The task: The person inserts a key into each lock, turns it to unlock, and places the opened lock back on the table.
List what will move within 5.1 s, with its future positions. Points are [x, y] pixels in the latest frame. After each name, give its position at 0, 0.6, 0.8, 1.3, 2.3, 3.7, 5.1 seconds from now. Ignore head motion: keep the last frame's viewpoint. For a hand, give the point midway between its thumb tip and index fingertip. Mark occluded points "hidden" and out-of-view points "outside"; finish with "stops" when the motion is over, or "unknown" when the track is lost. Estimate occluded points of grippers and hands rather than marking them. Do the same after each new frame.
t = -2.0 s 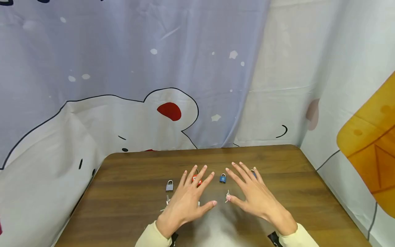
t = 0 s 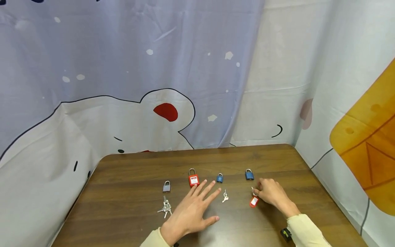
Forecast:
key with red tag: [254, 198] [256, 199] [256, 199] [256, 200] [255, 185] [245, 185] [217, 194]
right hand: [252, 188] [252, 189] [252, 190] [252, 194] [250, 182] [235, 173] [209, 184]

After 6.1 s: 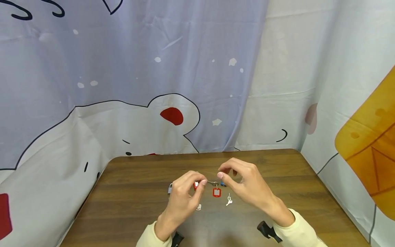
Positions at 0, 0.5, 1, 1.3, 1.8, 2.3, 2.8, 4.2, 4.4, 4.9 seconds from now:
key with red tag: [216, 188] [214, 186] [218, 186] [218, 187] [215, 182] [231, 174] [242, 172] [255, 173] stops
left hand: [204, 180] [202, 179] [204, 180] [205, 180] [203, 179] [209, 179] [221, 177] [250, 171] [253, 173] [253, 178]
right hand: [216, 174] [209, 184] [211, 186] [213, 185] [216, 183] [225, 176] [236, 173] [247, 174] stops

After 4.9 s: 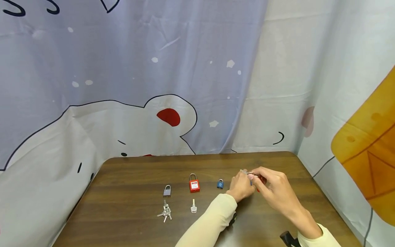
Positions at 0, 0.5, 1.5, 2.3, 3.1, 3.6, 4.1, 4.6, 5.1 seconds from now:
larger blue padlock: hidden hidden [252, 186] [253, 185] [245, 176] [240, 170] [230, 165] [213, 162] [201, 163]
key with red tag: [251, 174] [251, 174] [249, 174] [248, 174] [251, 177] [248, 178] [241, 175] [233, 174] [226, 176]
left hand: [249, 181] [250, 181] [248, 185] [250, 185] [246, 177] [240, 170] [228, 166] [214, 163] [202, 163]
right hand: [246, 176] [246, 176] [246, 176] [245, 176] [244, 176] [242, 176] [234, 177] [227, 177] [220, 179]

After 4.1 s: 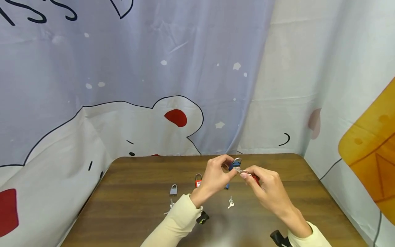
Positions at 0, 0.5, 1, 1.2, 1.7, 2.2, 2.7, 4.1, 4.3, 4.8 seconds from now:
larger blue padlock: [236, 164] [220, 160] [208, 161] [201, 160] [201, 164] [202, 166] [204, 169] [209, 171] stops
key with red tag: [247, 174] [239, 172] [233, 174] [230, 175] [221, 179] stops
left hand: [233, 165] [220, 162] [209, 161] [202, 160] [199, 163] [200, 165] [204, 169] [208, 172] stops
right hand: [240, 175] [233, 175] [226, 176] [223, 178] [214, 181] [213, 182] stops

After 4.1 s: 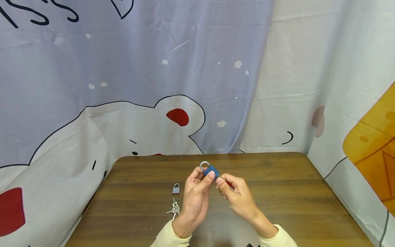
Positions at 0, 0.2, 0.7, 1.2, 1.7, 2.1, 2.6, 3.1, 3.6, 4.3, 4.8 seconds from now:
larger blue padlock: [210, 171] [210, 171] [210, 171] [210, 172] [210, 172] [213, 175] [214, 177] [215, 182] [215, 188] [211, 192] [211, 189]
key with red tag: [221, 179] [221, 179] [221, 179] [223, 183] [221, 191] [222, 190] [217, 195] [214, 199] [211, 206] hidden hidden
left hand: [209, 171] [209, 171] [210, 172] [209, 172] [210, 173] [213, 175] [215, 178] [216, 184] [216, 189] [213, 192] [209, 188]
right hand: [215, 183] [215, 184] [215, 184] [215, 185] [214, 183] [221, 176] [224, 175] [222, 176] [217, 179] [215, 187] [216, 184]

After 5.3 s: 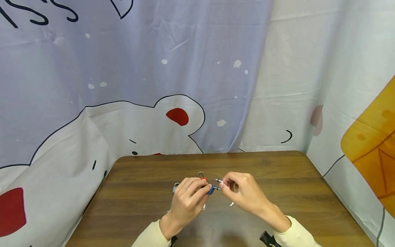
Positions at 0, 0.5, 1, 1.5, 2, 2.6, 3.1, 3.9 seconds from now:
larger blue padlock: [213, 188] [214, 189] [210, 185] [205, 181] [203, 176] [201, 177] [202, 176] [218, 168]
key with red tag: hidden hidden hidden hidden [211, 190] [208, 193] [209, 192] [224, 183]
right hand: [220, 185] [221, 188] [220, 179] [217, 178] [211, 182] [205, 186] [209, 186] [228, 178]

